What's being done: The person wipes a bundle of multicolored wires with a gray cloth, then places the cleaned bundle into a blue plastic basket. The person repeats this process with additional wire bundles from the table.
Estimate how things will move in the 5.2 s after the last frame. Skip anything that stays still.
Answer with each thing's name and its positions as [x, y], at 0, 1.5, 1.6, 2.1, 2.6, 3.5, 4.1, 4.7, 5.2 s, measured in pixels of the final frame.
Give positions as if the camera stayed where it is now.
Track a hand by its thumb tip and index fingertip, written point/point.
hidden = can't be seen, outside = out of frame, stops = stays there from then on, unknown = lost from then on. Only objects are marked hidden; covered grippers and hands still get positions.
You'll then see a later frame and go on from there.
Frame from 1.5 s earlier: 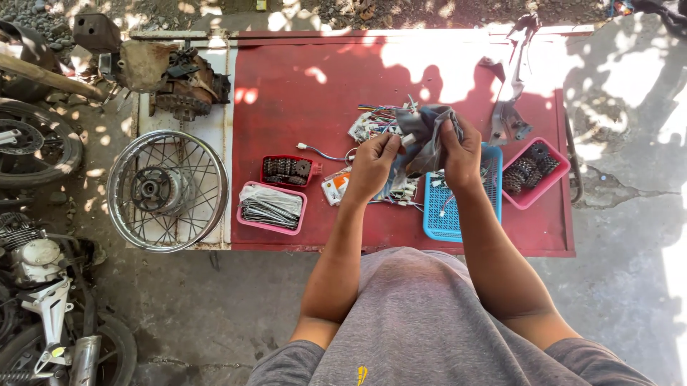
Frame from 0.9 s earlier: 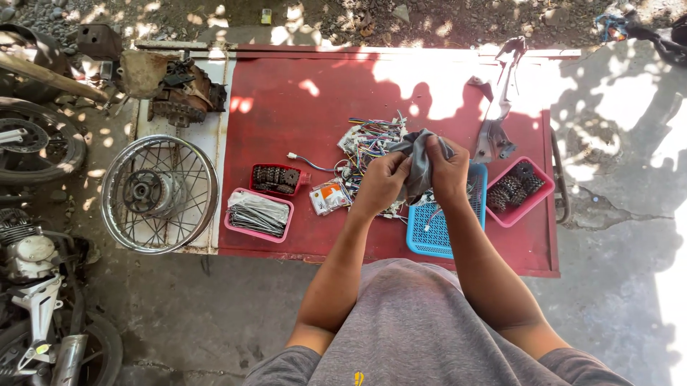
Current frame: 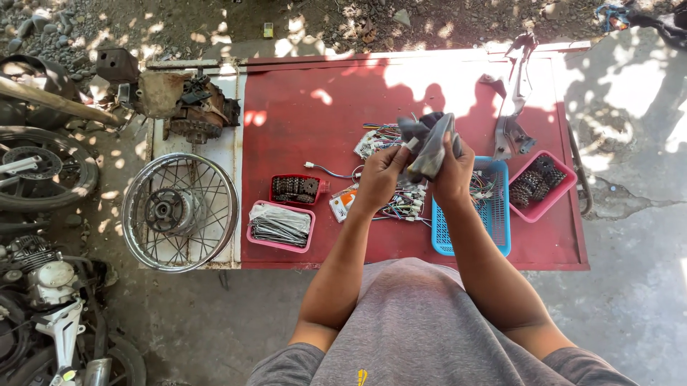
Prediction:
gray cloth: [428, 146] [406, 157] [410, 165] [413, 179] [456, 221] [466, 251] [422, 247] [417, 245] [416, 247]
multicolored wire bundle with white connectors: [411, 147] [402, 142] [401, 144] [387, 141] [453, 180] [457, 227] hidden hidden hidden
left hand: [404, 148]/[412, 171] [406, 147]/[409, 142] [405, 149]/[410, 152] [382, 136]/[393, 137] [456, 185]/[452, 181] [458, 234]/[434, 224] [408, 231]/[404, 230] [376, 235]/[368, 232] [380, 238]/[376, 235]
right hand: [440, 126]/[431, 147] [404, 157]/[402, 158] [407, 158]/[406, 166] [413, 182]/[416, 179] [453, 194]/[452, 187] [462, 233]/[465, 226] [415, 228]/[414, 226] [383, 235]/[388, 222] [382, 235]/[385, 228]

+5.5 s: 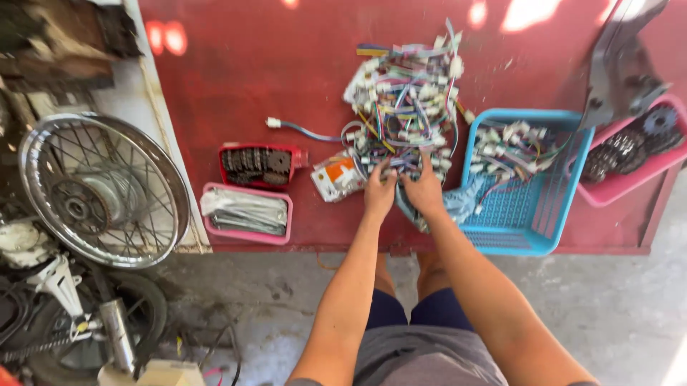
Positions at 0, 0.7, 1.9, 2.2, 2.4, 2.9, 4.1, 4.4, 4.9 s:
gray cloth: [451, 203] [434, 212] [588, 248] [542, 299] [562, 359] outside outside outside outside
multicolored wire bundle with white connectors: [401, 166] [388, 180] [477, 240] [582, 238] [614, 310] outside [445, 344] [491, 352] [392, 337]
left hand: [396, 173]/[388, 160] [388, 184]/[384, 172] [470, 270]/[462, 250] [612, 286]/[571, 234] [611, 321]/[521, 228] unknown
right hand: [402, 177]/[421, 153] [389, 187]/[393, 173] [652, 254]/outside [548, 281]/[572, 217] [598, 381]/[594, 331] outside outside outside unknown

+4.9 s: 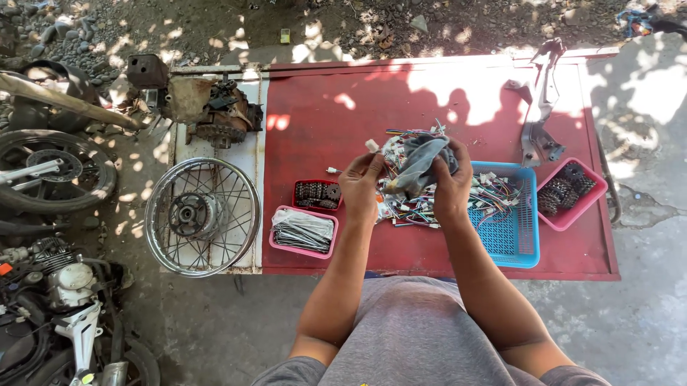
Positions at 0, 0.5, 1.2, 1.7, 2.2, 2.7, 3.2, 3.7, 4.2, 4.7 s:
gray cloth: [421, 164] [422, 174] [419, 185] [418, 186] [418, 190] [410, 188] [411, 186] [418, 182] [423, 190] [421, 176]
multicolored wire bundle with white connectors: [383, 159] [407, 163] [405, 165] [409, 167] [409, 165] [399, 164] [401, 161] [412, 159] [358, 158] [411, 157]
left hand: [380, 156]/[378, 154] [420, 170]/[420, 165] [420, 160]/[419, 157] [414, 161]/[412, 161] [413, 157]/[414, 159] [406, 156]/[402, 153] [405, 150]/[401, 144] [417, 149]/[420, 160] [344, 130]/[358, 134] [423, 150]/[426, 152]
right hand: [431, 156]/[435, 140] [416, 166]/[419, 162] [415, 176]/[414, 172] [413, 180]/[415, 180] [411, 183]/[412, 181] [407, 179]/[408, 180] [408, 181]/[409, 181] [414, 176]/[417, 176] [424, 185]/[422, 180] [417, 168]/[414, 165]

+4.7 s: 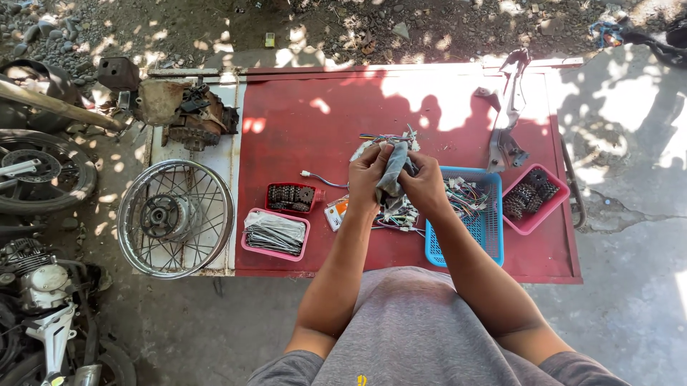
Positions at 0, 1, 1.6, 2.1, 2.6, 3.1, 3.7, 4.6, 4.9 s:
gray cloth: [394, 172] [392, 171] [404, 178] [408, 182] [408, 188] [403, 188] [398, 188] [404, 187] [394, 190]
multicolored wire bundle with white connectors: [384, 153] [375, 146] [353, 143] [395, 171] [389, 167] [396, 167] [384, 168] [395, 165] [377, 167]
left hand: [395, 146]/[398, 148] [376, 146]/[374, 143] [346, 141]/[349, 138] [411, 174]/[412, 173] [399, 156]/[404, 152] [403, 159]/[401, 158] [387, 154]/[388, 156] [404, 156]/[401, 159] [386, 153]/[385, 160]
right hand: [390, 164]/[387, 161] [387, 168]/[389, 167] [409, 169]/[405, 168] [405, 168]/[406, 165] [398, 177]/[403, 173] [392, 179]/[395, 179] [391, 182]/[393, 181] [400, 176]/[398, 175] [391, 179]/[390, 179]

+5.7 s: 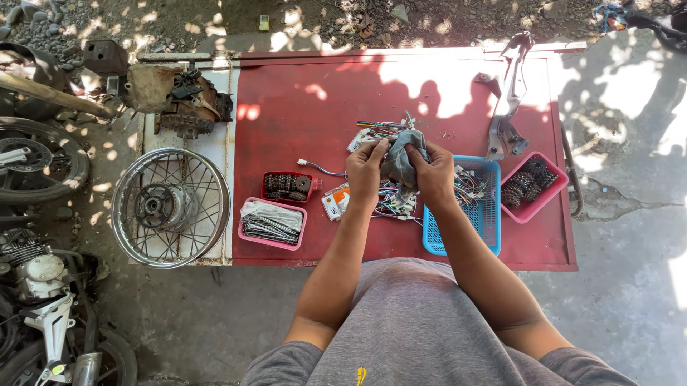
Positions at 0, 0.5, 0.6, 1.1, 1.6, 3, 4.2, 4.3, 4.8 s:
gray cloth: [404, 157] [417, 148] [430, 147] [392, 160] [394, 162] [370, 156] [418, 154] [422, 153] [400, 173]
multicolored wire bundle with white connectors: [383, 149] [375, 145] [361, 140] [378, 148] [376, 140] [356, 154] [405, 165] [408, 164] [387, 161]
left hand: [384, 141]/[388, 142] [378, 138]/[382, 134] [361, 136]/[366, 131] [383, 136]/[385, 131] [374, 134]/[377, 131] [370, 159]/[353, 141] [410, 167]/[408, 164] [412, 167]/[409, 164] [389, 157]/[386, 155]
right hand: [405, 146]/[405, 151] [423, 143]/[427, 137] [440, 142]/[443, 132] [388, 160]/[389, 164] [391, 162]/[388, 161] [368, 157]/[365, 153] [419, 144]/[419, 147] [425, 142]/[423, 146] [397, 175]/[391, 169]

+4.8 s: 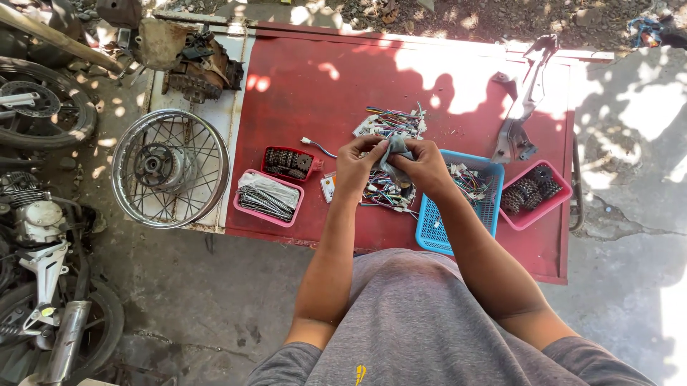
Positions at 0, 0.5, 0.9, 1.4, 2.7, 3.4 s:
gray cloth: [396, 159] [375, 166] [371, 169] [369, 170] [403, 167] [442, 176]
multicolored wire bundle with white connectors: [384, 146] [362, 146] [355, 152] [353, 157] [382, 152] [424, 155]
left hand: [387, 142]/[385, 140] [363, 147]/[367, 146] [361, 153]/[357, 149] [357, 148]/[357, 146] [378, 141]/[382, 137] [434, 155]/[441, 150]
right hand: [392, 161]/[388, 154] [372, 165]/[367, 159] [367, 166]/[363, 163] [366, 171]/[362, 166] [396, 169]/[395, 164] [439, 164]/[438, 164]

